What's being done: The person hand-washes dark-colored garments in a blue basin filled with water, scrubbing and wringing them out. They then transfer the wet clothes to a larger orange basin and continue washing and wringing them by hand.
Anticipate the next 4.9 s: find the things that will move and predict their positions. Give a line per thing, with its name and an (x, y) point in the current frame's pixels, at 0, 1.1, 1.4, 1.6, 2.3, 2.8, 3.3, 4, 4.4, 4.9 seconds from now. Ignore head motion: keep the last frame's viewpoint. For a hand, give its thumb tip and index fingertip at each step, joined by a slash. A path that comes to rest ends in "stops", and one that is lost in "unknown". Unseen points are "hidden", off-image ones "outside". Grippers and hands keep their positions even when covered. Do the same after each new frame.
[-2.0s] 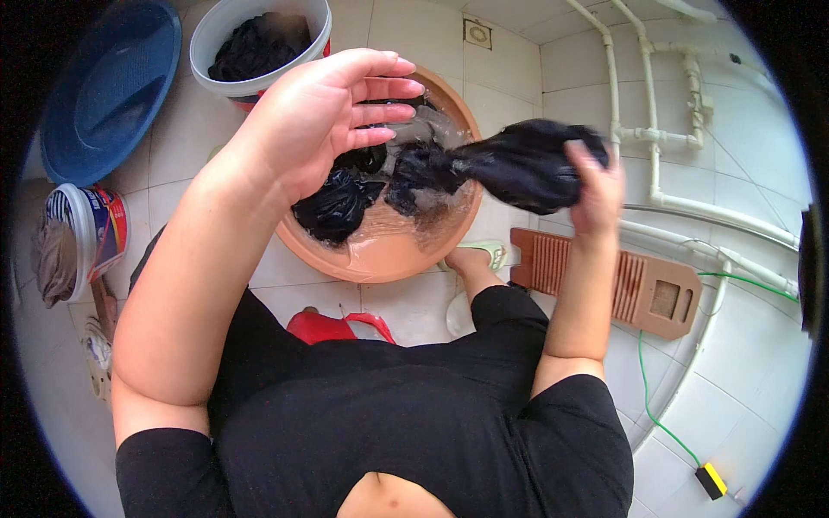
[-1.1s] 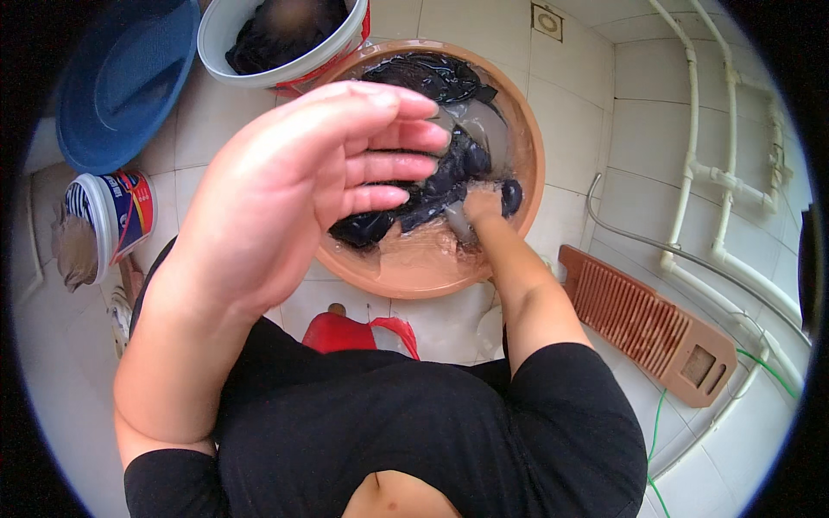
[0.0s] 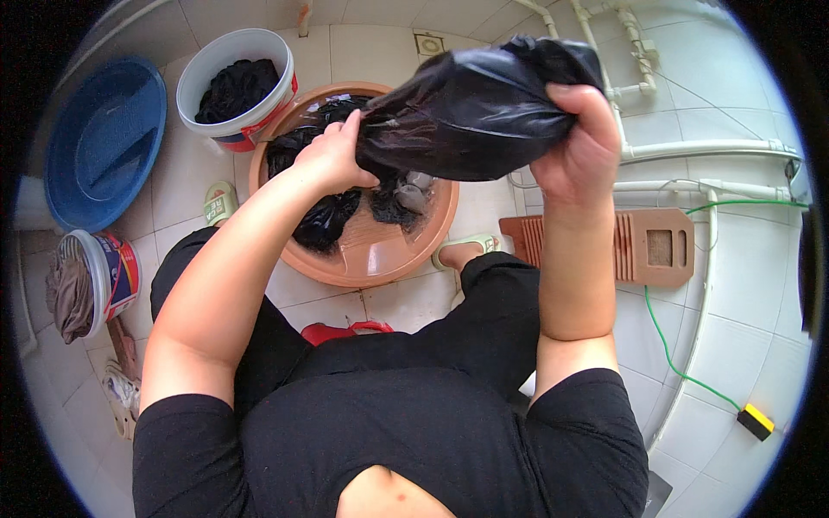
dark navy garment with white lettering: (473, 114) (356, 125) (354, 143) (342, 127) (361, 165) (356, 177) (371, 110) (259, 45) (235, 90) (235, 90)
gray-brown pants with elastic waistband: (414, 192) (414, 192) (414, 192) (414, 192) (414, 192) (414, 192) (414, 192) (414, 192) (395, 164) (402, 175)
left hand: (369, 172)/(361, 113) (331, 78)/(359, 77) (334, 75)/(365, 72) (335, 74)/(360, 60) (379, 136)/(390, 138) (375, 169)/(386, 174) (335, 68)/(350, 66) (262, 70)/(276, 72) (268, 79)/(289, 78) (330, 79)/(345, 83)
right hand: (560, 87)/(539, 54) (437, 111)/(392, 99) (418, 122)/(362, 122) (448, 114)/(361, 125) (397, 147)/(402, 150) (357, 206)/(378, 205) (415, 107)/(381, 102) (307, 45)/(316, 52) (408, 193)/(415, 172) (442, 141)/(450, 148)

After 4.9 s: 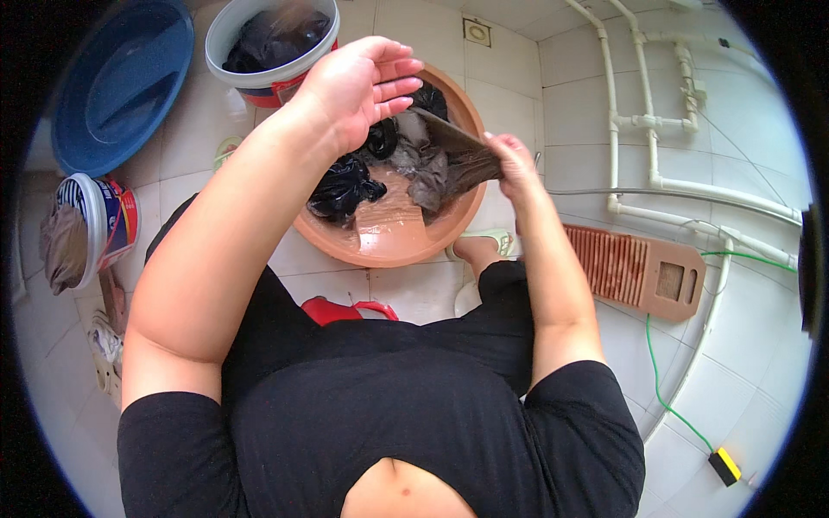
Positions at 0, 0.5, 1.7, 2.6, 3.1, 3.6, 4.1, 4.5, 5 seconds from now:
gray-brown pants with elastic waistband: (443, 162) (558, 94) (447, 140) (415, 122) (443, 103) (416, 126) (423, 78) (415, 45) (448, 115)
left hand: (399, 46)/(412, 54) (468, 159)/(467, 124) (403, 154)/(398, 99) (412, 41)/(433, 50) (420, 38)/(465, 47) (401, 147)/(390, 76) outside/(438, 12) outside (369, 21)/(381, 38)
right hand: (487, 134)/(493, 142) (741, 85)/(718, 56) (515, 113)/(484, 97) (380, 185)/(416, 146) (357, 163)/(421, 148) (479, 116)/(463, 88) (435, 175)/(466, 118) (380, 149)/(390, 113) (541, 96)/(547, 84)

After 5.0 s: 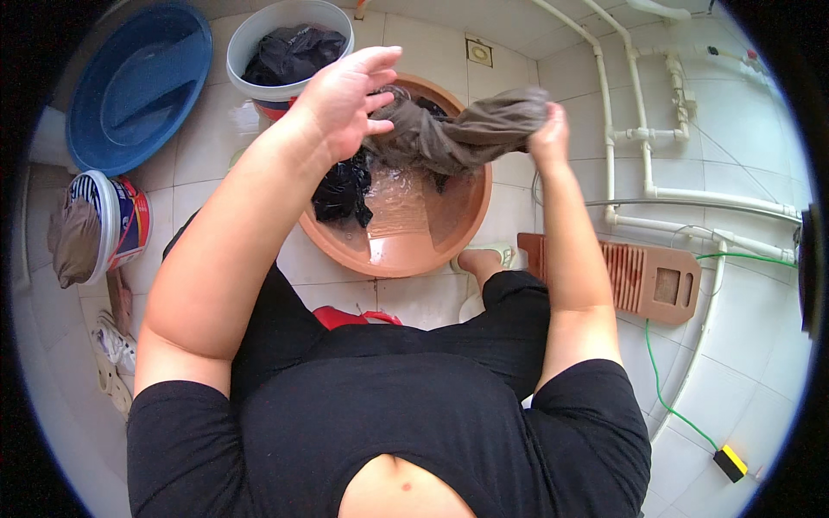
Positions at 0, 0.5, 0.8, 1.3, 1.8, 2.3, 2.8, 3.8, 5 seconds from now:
gray-brown pants with elastic waistband: (453, 132) (426, 166) (416, 162) (432, 162) (474, 144) (492, 97) (435, 142) (419, 143) (576, 105)
left hand: (391, 46)/(398, 61) (397, 65)/(419, 84) (392, 64)/(415, 82) (405, 66)/(426, 85) (394, 42)/(415, 56) (387, 42)/(409, 57) (399, 67)/(422, 85) (414, 74)/(433, 93) (447, 161)/(443, 58)
right hand: (538, 113)/(544, 102) (431, 218)/(431, 207) (419, 189)/(423, 171) (418, 186)/(427, 162) (537, 154)/(537, 134) (567, 99)/(577, 79) (436, 213)/(430, 207) (423, 214)/(422, 212) (702, 167)/(723, 122)

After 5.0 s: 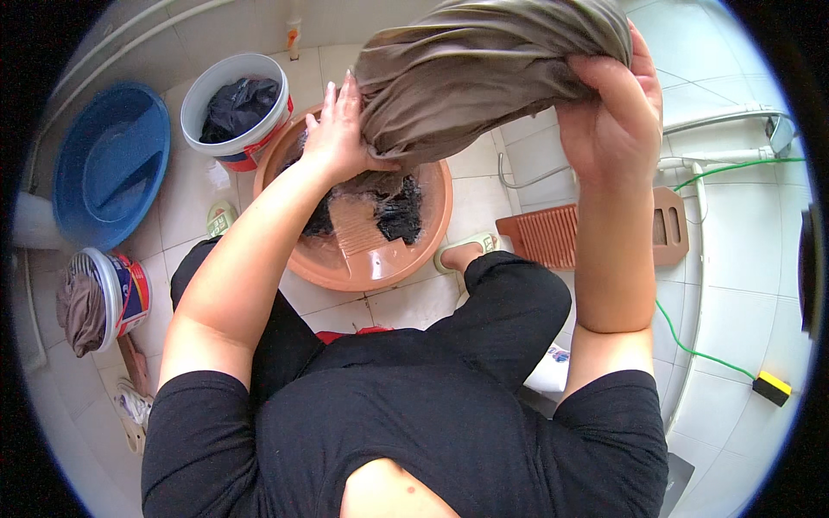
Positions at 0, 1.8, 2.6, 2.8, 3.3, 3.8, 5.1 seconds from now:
gray-brown pants with elastic waistband: (473, 71) (366, 172) (385, 152) (368, 130) outside (236, 106) (236, 106)
black garment: (399, 211) (399, 211) (399, 211) (399, 211) (399, 211) (399, 211) (390, 180)
left hand: (386, 163)/(352, 73) (358, 136)/(369, 131) (335, 128)/(344, 136) (295, 106)/(336, 108) (159, 3)/outside (240, 107)/(237, 113) (295, 92)/(317, 95)
right hand: (593, 68)/(594, 13) (387, 168)/(383, 139) (434, 127)/(395, 126) (448, 113)/(397, 110) (441, 111)/(408, 117) (441, 123)/(420, 126) (410, 232)/(425, 204)

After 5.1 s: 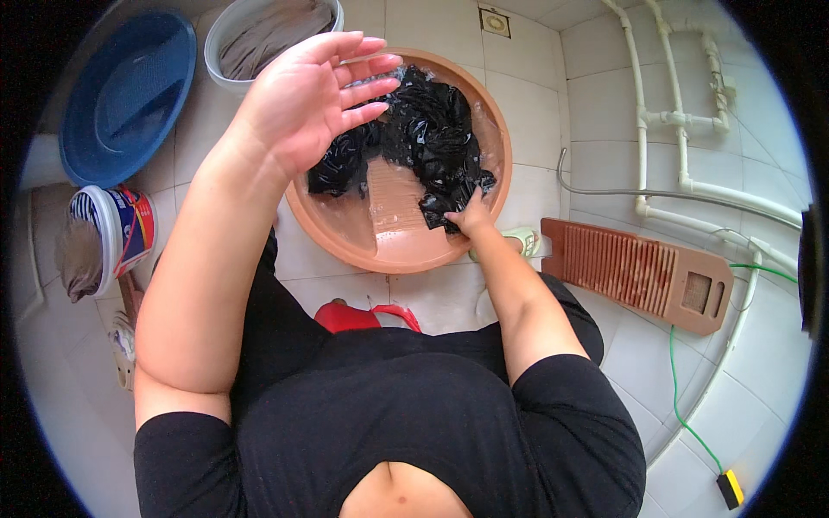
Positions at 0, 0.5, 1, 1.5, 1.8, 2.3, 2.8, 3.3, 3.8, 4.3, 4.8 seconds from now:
black garment: (443, 153) (491, 159) (487, 147) (435, 144) (446, 144) (622, 97) (466, 148) (456, 135) (436, 142) (452, 156) (420, 183)
left hand: (351, 37)/(382, 47) (340, 18)/(373, 27) (339, 28)/(377, 36) (367, 48)/(398, 56) (443, 87)/(440, 86) (457, 169)/(451, 118) (484, 151)/(495, 112) (425, 51)/(433, 68) (461, 94)/(464, 79) (429, 83)/(446, 92) (441, 119)/(435, 123)
right hand: (452, 215)/(474, 187) (613, 149)/(610, 146) (584, 132)/(594, 128) (449, 221)/(450, 214) (481, 177)/(477, 172) (782, 245)/(784, 166) (517, 150)/(474, 158) (520, 124)/(468, 98) (488, 124)/(419, 124) (512, 118)/(490, 129) (436, 158)/(455, 175)

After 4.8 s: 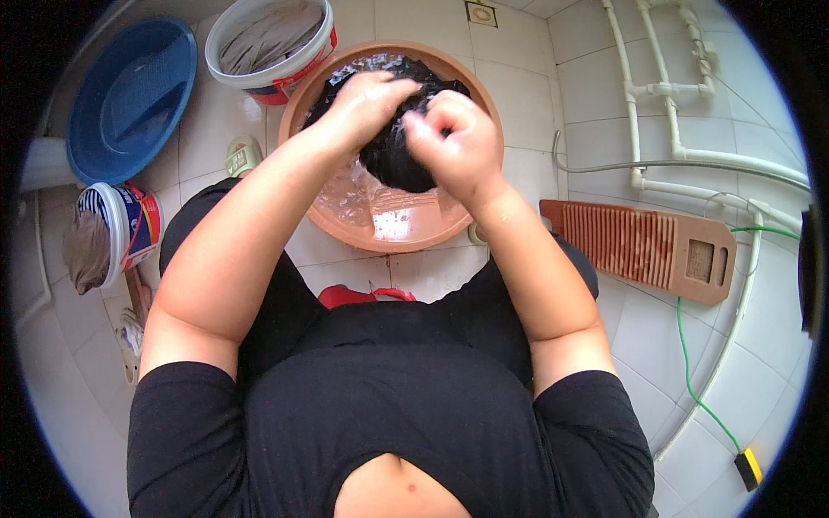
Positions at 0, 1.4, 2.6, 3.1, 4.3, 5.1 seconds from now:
black garment: (402, 145) (427, 115) (412, 82) (431, 86) (412, 114) (390, 136)
left hand: (418, 87)/(415, 94) (229, 38)/(261, 34) (375, 65)/(386, 51) (363, 46)/(427, 50) (391, 59)/(407, 67) (391, 75)/(399, 97)
right hand: (412, 118)/(433, 134) (368, 141)/(372, 140) (506, 96)/(518, 77) (454, 89)/(432, 82) (452, 73)/(444, 75) (427, 99)/(408, 107)

